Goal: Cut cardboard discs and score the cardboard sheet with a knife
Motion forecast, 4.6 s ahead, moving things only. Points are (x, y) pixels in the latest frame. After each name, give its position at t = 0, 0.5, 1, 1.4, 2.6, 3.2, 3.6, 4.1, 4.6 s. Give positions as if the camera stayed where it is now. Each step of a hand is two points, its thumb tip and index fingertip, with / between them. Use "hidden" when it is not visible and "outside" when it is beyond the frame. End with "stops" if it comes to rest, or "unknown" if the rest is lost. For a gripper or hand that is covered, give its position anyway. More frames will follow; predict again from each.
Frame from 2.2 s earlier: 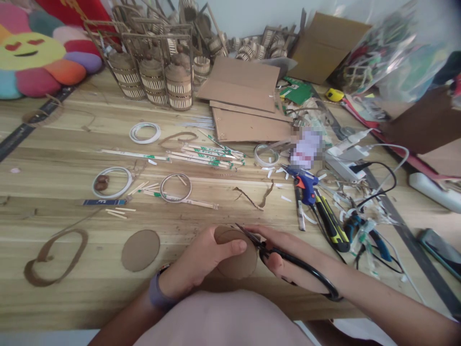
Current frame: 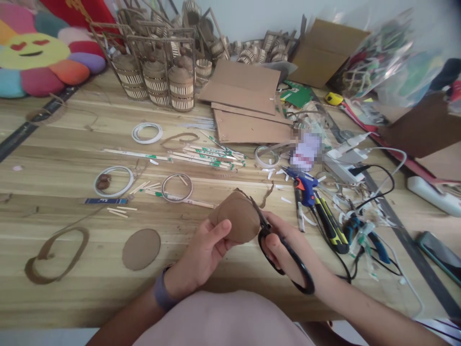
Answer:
brown cardboard disc: (238, 217) (226, 229) (227, 230) (227, 231) (228, 234) (227, 235) (228, 236) (229, 239) (230, 241)
black scissors: (269, 234) (256, 240) (257, 241) (257, 240) hidden (257, 242) (258, 242) (259, 244) (261, 246)
right hand: (259, 232)/(245, 217) (256, 243)/(235, 218) (258, 238)/(235, 223) (254, 235)/(237, 235) unknown

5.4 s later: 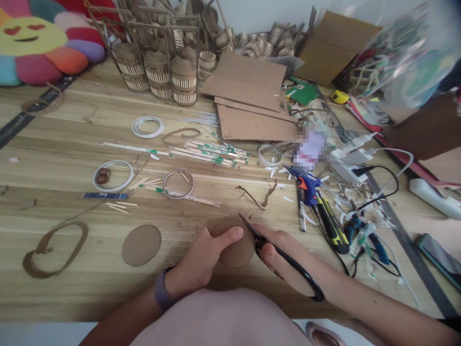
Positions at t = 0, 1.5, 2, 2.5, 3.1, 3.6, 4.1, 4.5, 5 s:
left hand: (244, 228)/(242, 218) (249, 232)/(249, 220) (249, 234)/(248, 223) (243, 223)/(239, 218) (242, 226)/(235, 217) (243, 227)/(237, 218) (246, 230)/(240, 220) (245, 233)/(236, 222) (247, 238)/(242, 227)
right hand: (264, 247)/(240, 243) (265, 249)/(248, 247) (263, 250)/(257, 258) (245, 248)/(239, 233) (256, 250)/(245, 242) (255, 245)/(252, 252) (258, 249)/(258, 260) (260, 257)/(246, 248) (259, 254)/(238, 243)

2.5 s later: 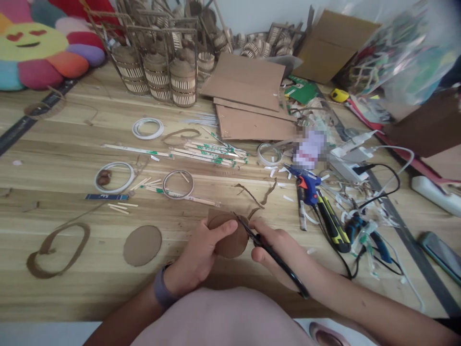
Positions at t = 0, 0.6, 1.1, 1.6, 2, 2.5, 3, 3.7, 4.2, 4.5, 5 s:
brown cardboard disc: (229, 235) (230, 237) (230, 239) (232, 242) (232, 242) (234, 245) (234, 247) (231, 237) (232, 240) stops
curved cardboard offcut strip: (252, 212) (251, 215) (253, 216) (258, 224) (253, 219) (255, 221) (255, 219) (254, 209) (251, 212) stops
left hand: (242, 222)/(238, 217) (242, 225)/(235, 216) (243, 226)/(237, 217) (245, 229)/(240, 219) (245, 232)/(236, 222) (247, 237)/(242, 226) (250, 239)/(248, 229) (246, 229)/(241, 224) (246, 232)/(242, 224) (247, 232)/(244, 225) (247, 233)/(246, 227)
right hand: (244, 247)/(239, 232) (255, 248)/(245, 241) (253, 244)/(251, 251) (257, 247)/(258, 259) (259, 256)/(246, 248) (258, 252)/(237, 243) (258, 253)/(241, 250) (245, 249)/(240, 230) (249, 247)/(237, 233) (253, 244)/(242, 247) (257, 248)/(254, 257)

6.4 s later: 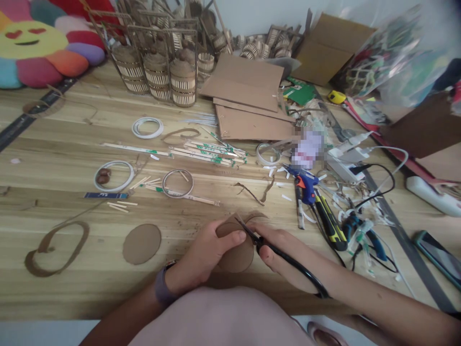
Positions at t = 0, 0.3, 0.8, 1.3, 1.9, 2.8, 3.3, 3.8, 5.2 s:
brown cardboard disc: (235, 246) (235, 247) (232, 236) (230, 239) (230, 240) (232, 239) (231, 237) (231, 237) (234, 245)
curved cardboard offcut strip: (253, 214) (253, 214) (252, 205) (252, 208) (252, 209) (254, 212) (255, 208) (254, 209) (253, 212)
left hand: (247, 233)/(249, 227) (248, 236)/(249, 230) (243, 225)/(240, 218) (241, 224)/(235, 219) (243, 225)/(238, 220) (246, 227)/(239, 221) (243, 225)/(236, 219) (243, 225)/(236, 220) (250, 235)/(248, 229)
right hand: (259, 249)/(239, 242) (261, 250)/(246, 250) (248, 245)/(244, 234) (250, 247)/(238, 227) (251, 237)/(241, 243) (250, 245)/(245, 239) (247, 242)/(243, 230) (251, 236)/(247, 241) (255, 238)/(244, 240)

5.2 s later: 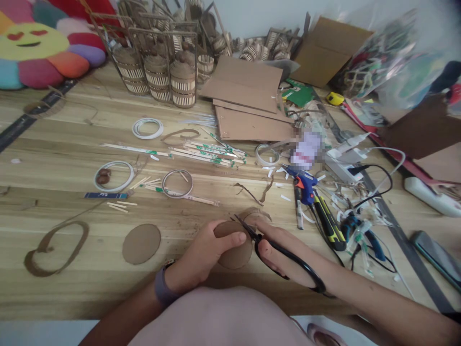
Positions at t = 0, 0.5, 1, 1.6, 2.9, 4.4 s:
black scissors: (263, 241) (265, 242) (269, 249) (264, 243) (266, 246) (272, 253)
curved cardboard offcut strip: (252, 211) (252, 212) (253, 195) (248, 209) (251, 213) (251, 203)
left hand: (249, 235)/(247, 229) (249, 236)/(246, 230) (249, 232)/(243, 228) (249, 234)/(242, 227) (254, 242)/(253, 238) (257, 245)/(250, 240)
right hand: (254, 237)/(243, 240) (254, 248)/(245, 244) (242, 258)/(245, 219) (251, 246)/(239, 227) (262, 253)/(240, 239) (251, 265)/(244, 231)

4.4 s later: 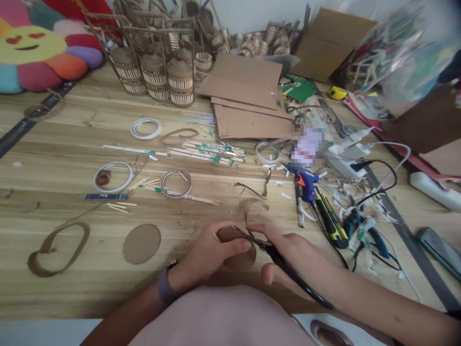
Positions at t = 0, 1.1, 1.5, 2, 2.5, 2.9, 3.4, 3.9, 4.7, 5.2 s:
brown cardboard disc: (238, 248) (241, 254) (240, 253) (240, 253) (239, 253) (240, 255) (241, 257) (241, 252) (153, 238) (148, 238)
black scissors: (272, 252) (276, 262) (273, 260) (282, 251) (275, 260) (275, 265) (277, 271) (276, 259) (255, 249) (247, 242)
curved cardboard offcut strip: (249, 202) (253, 198) (259, 202) (258, 200) (239, 200) stops
left hand: (256, 244)/(250, 239) (262, 258)/(244, 255) (260, 258)/(243, 255) (257, 254)/(247, 250) (258, 259)/(246, 250) (258, 263)/(241, 257) (260, 270)/(241, 262) (259, 253)/(249, 246) (153, 232)/(150, 210) (153, 246)/(146, 227)
right hand: (251, 264)/(244, 230) (251, 304)/(251, 246) (245, 284)/(258, 258) (252, 271)/(256, 232) (244, 287)/(264, 261) (245, 292)/(264, 262) (245, 300)/(265, 268) (244, 273)/(263, 263) (243, 252)/(253, 248) (237, 245)/(246, 243)

